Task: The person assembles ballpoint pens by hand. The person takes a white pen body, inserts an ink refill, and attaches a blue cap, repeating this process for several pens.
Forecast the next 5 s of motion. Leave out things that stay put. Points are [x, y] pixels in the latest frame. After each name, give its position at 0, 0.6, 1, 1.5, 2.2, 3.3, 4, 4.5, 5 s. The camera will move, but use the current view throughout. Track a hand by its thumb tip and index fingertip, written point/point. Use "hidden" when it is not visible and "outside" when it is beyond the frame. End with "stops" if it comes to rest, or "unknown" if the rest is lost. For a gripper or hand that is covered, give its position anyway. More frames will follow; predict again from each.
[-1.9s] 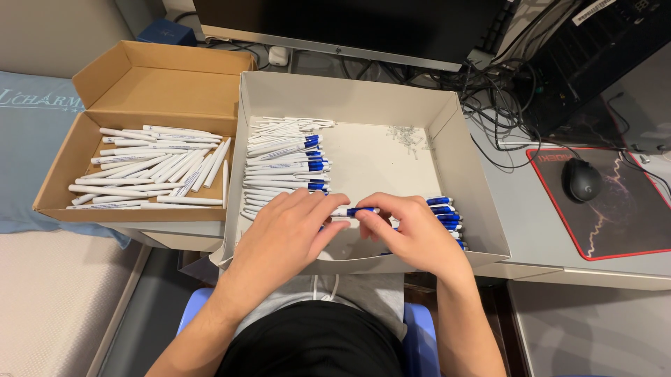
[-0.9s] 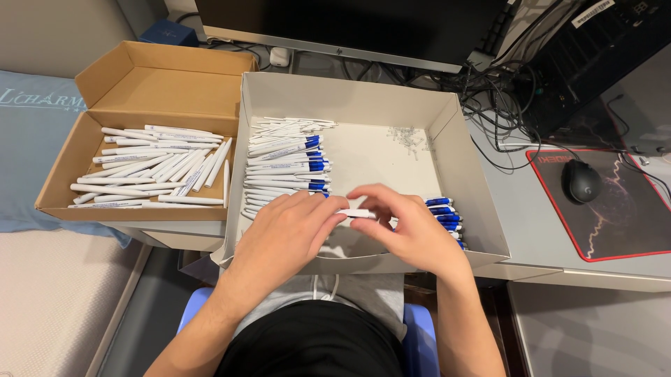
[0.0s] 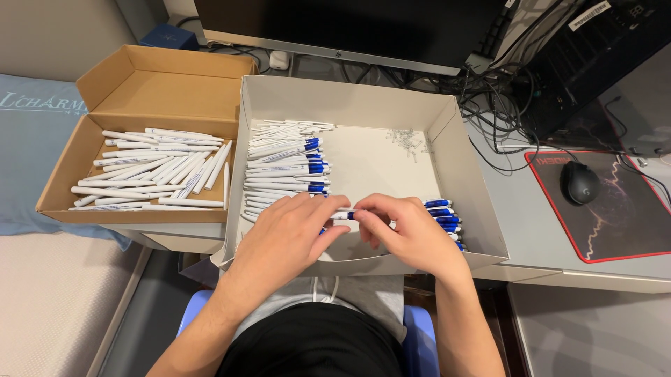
white pen with blue cap: [338, 215] [335, 214] [337, 214] [338, 215] [338, 217] [317, 151] [298, 162] hidden hidden
left hand: [341, 226]/[344, 209] [340, 225]/[342, 210] [338, 223]/[341, 212] [339, 223]/[338, 215] [341, 226]/[338, 219] [324, 149]/[331, 92] [295, 176]/[314, 162] [217, 137]/[199, 153] [177, 200]/[178, 199]
right hand: [360, 215]/[351, 222] [360, 216]/[349, 220] [354, 224]/[346, 207] [356, 221]/[347, 218] [360, 216]/[349, 228] [368, 209]/[354, 190] [367, 213]/[353, 200] [356, 221]/[349, 227] [326, 268]/[295, 280]

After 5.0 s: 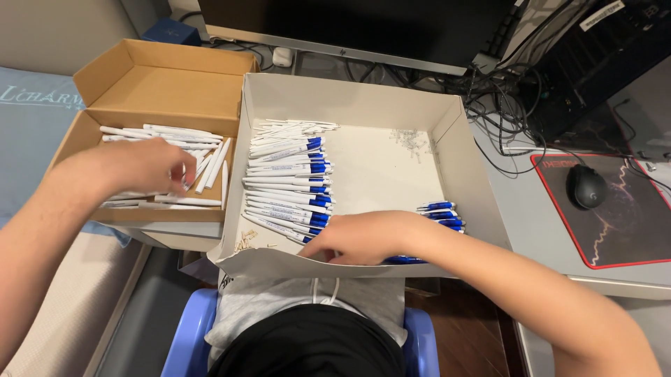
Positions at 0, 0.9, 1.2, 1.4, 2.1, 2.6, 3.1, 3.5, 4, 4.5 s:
left hand: [180, 190]/[182, 190] [281, 119]/[281, 125] [281, 118]/[282, 122] [278, 108]/[279, 111] [285, 107]/[284, 106] [270, 110]/[273, 112] [275, 118]/[276, 121] [276, 113]/[277, 119] stops
right hand: [331, 262]/[298, 274] [324, 258]/[335, 263] [331, 255]/[338, 259] [335, 256]/[338, 260] [384, 207]/[375, 202] [348, 249]/[338, 255] [289, 261]/[296, 265] [293, 254]/[303, 255] [316, 237]/[312, 240] [416, 159]/[415, 161]

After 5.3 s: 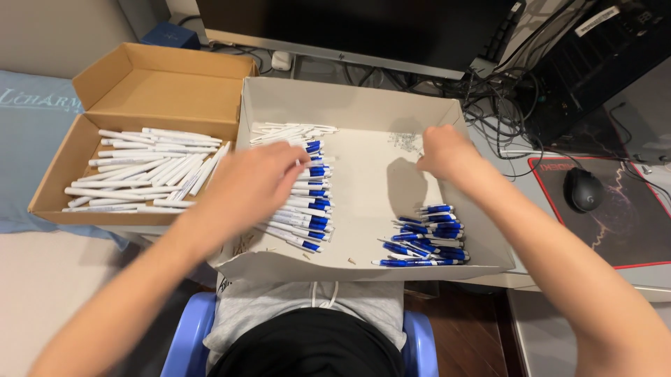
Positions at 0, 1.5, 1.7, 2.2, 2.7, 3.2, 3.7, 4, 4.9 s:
thin white ink refill: hidden [339, 204] [341, 211] [327, 203] [299, 191] [327, 207] [361, 175] [371, 179] hidden
white pen barrel: [214, 165] [214, 165] [214, 165] [214, 165] [214, 165] [214, 165] [214, 165] [221, 158] [259, 184]
left hand: [296, 169]/[306, 162] [317, 211]/[322, 222] [321, 216]/[329, 220] [321, 206]/[327, 205] [295, 197]/[304, 197] [332, 214]/[335, 203] [187, 134]/[191, 134] [216, 170]/[211, 168] [286, 202]/[288, 186]
right hand: [426, 160]/[432, 155] [378, 202]/[374, 198] [370, 208]/[363, 207] [390, 198]/[377, 189] [416, 161]/[407, 147] [346, 206]/[340, 208] [385, 170]/[382, 168] [399, 162]/[382, 150] [392, 181]/[368, 167]

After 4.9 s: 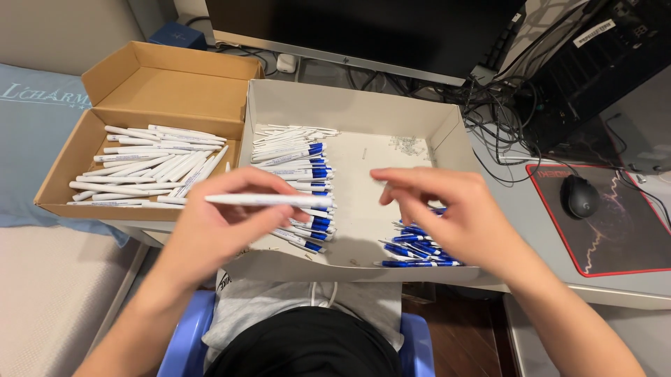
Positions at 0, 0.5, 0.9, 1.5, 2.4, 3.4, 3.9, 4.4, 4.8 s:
white pen barrel: [268, 200] [301, 215] [300, 216] [320, 211] [291, 250] [293, 252] [293, 253] [295, 250] [300, 249]
blue pen cap with white clip: hidden hidden hidden hidden [430, 211] [421, 209] [416, 217] [395, 223] [389, 224]
left hand: [291, 213]/[293, 197] [323, 226]/[326, 215] [333, 224]/[338, 207] [325, 221]/[334, 204] [283, 251]/[288, 251] [278, 247]/[275, 251] [276, 245]/[273, 251] [274, 245]/[269, 248] [274, 244]/[269, 247]
right hand: [396, 194]/[373, 180] [376, 226]/[362, 222] [380, 223]/[359, 212] [404, 173]/[382, 158] [431, 211]/[431, 209] [413, 211]/[410, 205] [409, 219]/[407, 215] [387, 228]/[376, 215] [382, 226]/[370, 216]

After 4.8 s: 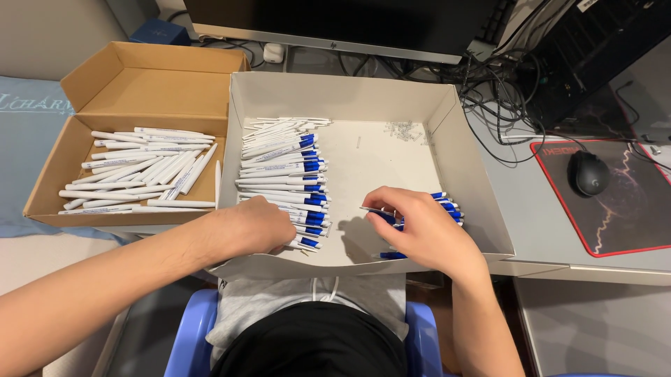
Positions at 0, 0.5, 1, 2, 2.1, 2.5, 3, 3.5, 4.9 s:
white pen barrel: [294, 244] [308, 219] [283, 177] [310, 192] [310, 190] [312, 193] [301, 190] [317, 185] [319, 192]
blue pen cap with white clip: [382, 215] [383, 210] [367, 211] [359, 210] [359, 210] [362, 204] [369, 187] [372, 183] [357, 192]
left hand: [270, 240]/[264, 243] [265, 235]/[271, 229] [316, 197]/[286, 199] [342, 206]/[314, 213] [342, 207]/[314, 213] [350, 206]/[318, 214] [334, 199]/[302, 209] [320, 189]/[325, 178] [321, 197]/[330, 186]
right hand: [374, 217]/[362, 207] [374, 215]/[361, 202] [359, 214]/[348, 200] [351, 220]/[352, 201] [351, 220]/[353, 201] [351, 217]/[354, 195] [362, 196]/[363, 182] [368, 188]/[361, 179] [353, 205]/[359, 198]

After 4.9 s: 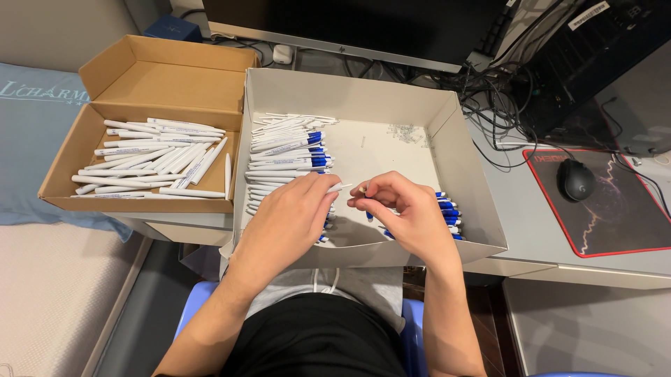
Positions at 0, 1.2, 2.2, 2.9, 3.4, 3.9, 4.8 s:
white pen barrel: [327, 191] [335, 195] [338, 203] [335, 197] [321, 179] [321, 197] [322, 202]
left hand: [329, 195]/[337, 185] [346, 200]/[355, 192] [345, 203]/[358, 205] [344, 197]/[362, 195] [342, 191]/[350, 170] [331, 202]/[338, 192] [331, 210]/[338, 195]
right hand: [359, 204]/[366, 197] [365, 206]/[366, 184] [357, 212]/[363, 193] [359, 209]/[364, 196] [361, 204]/[361, 190] [355, 202]/[350, 190] [362, 202]/[344, 180]

